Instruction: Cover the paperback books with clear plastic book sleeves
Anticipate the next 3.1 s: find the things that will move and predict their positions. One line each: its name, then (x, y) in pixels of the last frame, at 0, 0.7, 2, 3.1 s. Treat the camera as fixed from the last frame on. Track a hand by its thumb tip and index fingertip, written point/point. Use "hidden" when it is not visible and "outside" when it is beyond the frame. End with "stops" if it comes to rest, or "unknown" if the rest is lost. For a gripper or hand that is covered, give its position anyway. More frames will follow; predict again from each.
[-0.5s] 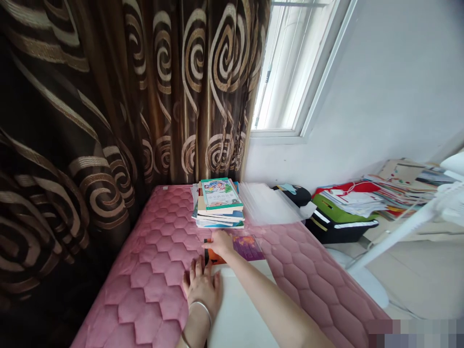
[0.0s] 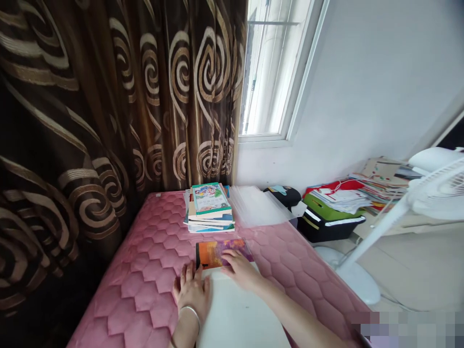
left hand: (204, 277)/(200, 266) (254, 268)/(247, 255) (254, 268)/(248, 257) (224, 260)/(219, 242)
right hand: (222, 267)/(220, 257) (248, 252)/(253, 252) (247, 251)/(253, 251) (218, 248)/(216, 240)

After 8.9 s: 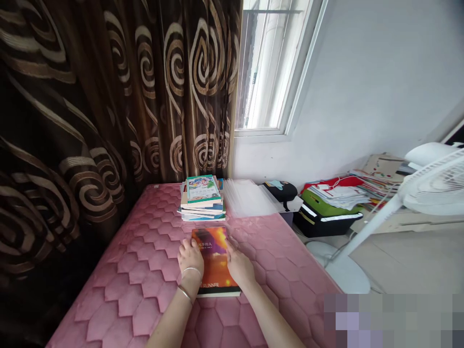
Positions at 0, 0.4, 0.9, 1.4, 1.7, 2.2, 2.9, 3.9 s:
left hand: (192, 249)/(193, 240) (217, 242)/(212, 230) (219, 270)/(216, 251) (221, 282)/(220, 259) (224, 298)/(227, 270) (218, 317)/(222, 288) (217, 314)/(221, 287) (198, 271)/(196, 253)
right hand: (230, 253)/(225, 240) (230, 252)/(226, 241) (229, 252)/(225, 241) (229, 271)/(225, 255) (212, 247)/(211, 235) (197, 266)/(189, 253) (190, 260)/(183, 248) (221, 269)/(221, 252)

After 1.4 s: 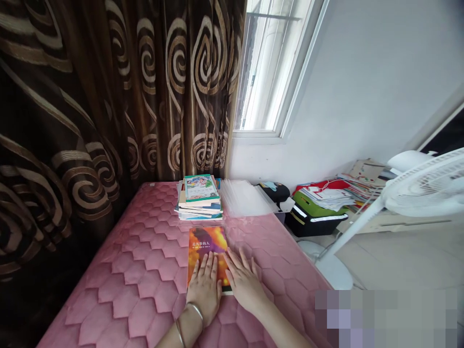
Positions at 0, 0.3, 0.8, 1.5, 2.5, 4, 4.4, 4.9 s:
orange and purple paperback book: (210, 259) (212, 259) (210, 261) (210, 261) (210, 260) (212, 258) (212, 236) (208, 266)
clear plastic book sleeve: (210, 256) (212, 256) (210, 259) (210, 258) (210, 257) (211, 256) (207, 241) (208, 259)
left hand: (219, 280)/(218, 258) (222, 296)/(225, 269) (215, 316)/(220, 286) (214, 312)/(219, 286) (195, 271)/(194, 252) (199, 271)/(207, 258) (188, 235)/(200, 233) (187, 255)/(184, 256)
right hand: (227, 269)/(222, 254) (210, 246)/(209, 234) (195, 265)/(187, 252) (187, 259)/(181, 247) (218, 268)/(218, 251) (221, 263)/(218, 261) (223, 246)/(225, 244) (227, 285)/(224, 287)

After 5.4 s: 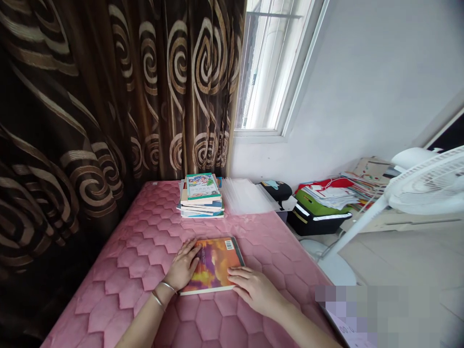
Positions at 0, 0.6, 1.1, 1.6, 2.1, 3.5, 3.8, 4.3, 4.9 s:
clear plastic book sleeve: (212, 251) (206, 232) (206, 220) stops
left hand: (197, 258)/(202, 246) (177, 236)/(189, 239) (187, 233)/(188, 232) (187, 232)/(188, 231) (186, 216)/(178, 211) (194, 300)/(202, 272) (191, 293)/(201, 273) (190, 287)/(198, 278) (192, 289)/(197, 279)
right hand: (236, 286)/(226, 280) (232, 227)/(227, 231) (219, 201)/(217, 203) (229, 228)/(225, 229) (217, 203)/(217, 191) (238, 291)/(230, 271) (242, 284)/(232, 271) (242, 280)/(232, 277) (245, 284)/(236, 276)

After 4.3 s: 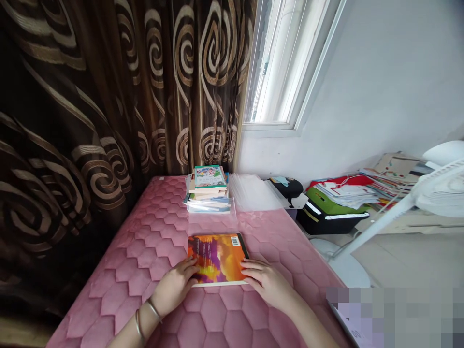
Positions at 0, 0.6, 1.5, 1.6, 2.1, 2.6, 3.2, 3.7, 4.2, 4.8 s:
orange and purple paperback book: (218, 259) (218, 259) (216, 251) (217, 251) (217, 250) (216, 247) (216, 250) (219, 259) (219, 258) (215, 257)
clear plastic book sleeve: (212, 218) (213, 218) (211, 209) (210, 209) (211, 208) (211, 204) (210, 208) (212, 219) stops
left hand: (195, 280)/(203, 272) (196, 282)/(201, 272) (187, 223)/(188, 229) (187, 222)/(188, 227) (187, 214)/(190, 220) (194, 209)/(197, 215) (198, 220)/(195, 217) (193, 220)/(194, 218) (193, 223)/(194, 216) (198, 231)/(193, 219)
right hand: (247, 276)/(237, 272) (250, 280)/(242, 272) (237, 222)/(235, 213) (230, 225)/(227, 212) (204, 246)/(198, 228) (205, 228)/(201, 212) (197, 233)/(197, 214) (201, 256)/(204, 232) (201, 251)/(203, 231) (224, 232)/(229, 220)

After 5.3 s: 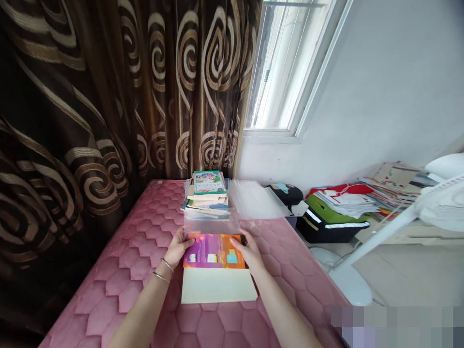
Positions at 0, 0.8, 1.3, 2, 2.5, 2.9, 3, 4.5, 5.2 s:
left hand: (197, 240)/(192, 226) (197, 239)/(192, 226) (197, 239)/(192, 226) (197, 239)/(192, 226) (197, 242)/(192, 227) (197, 239)/(192, 227) (197, 239)/(192, 228) (194, 240)/(192, 237) (196, 237)/(194, 235)
right hand: (234, 240)/(237, 229) (233, 238)/(235, 232) (238, 239)/(236, 240) stops

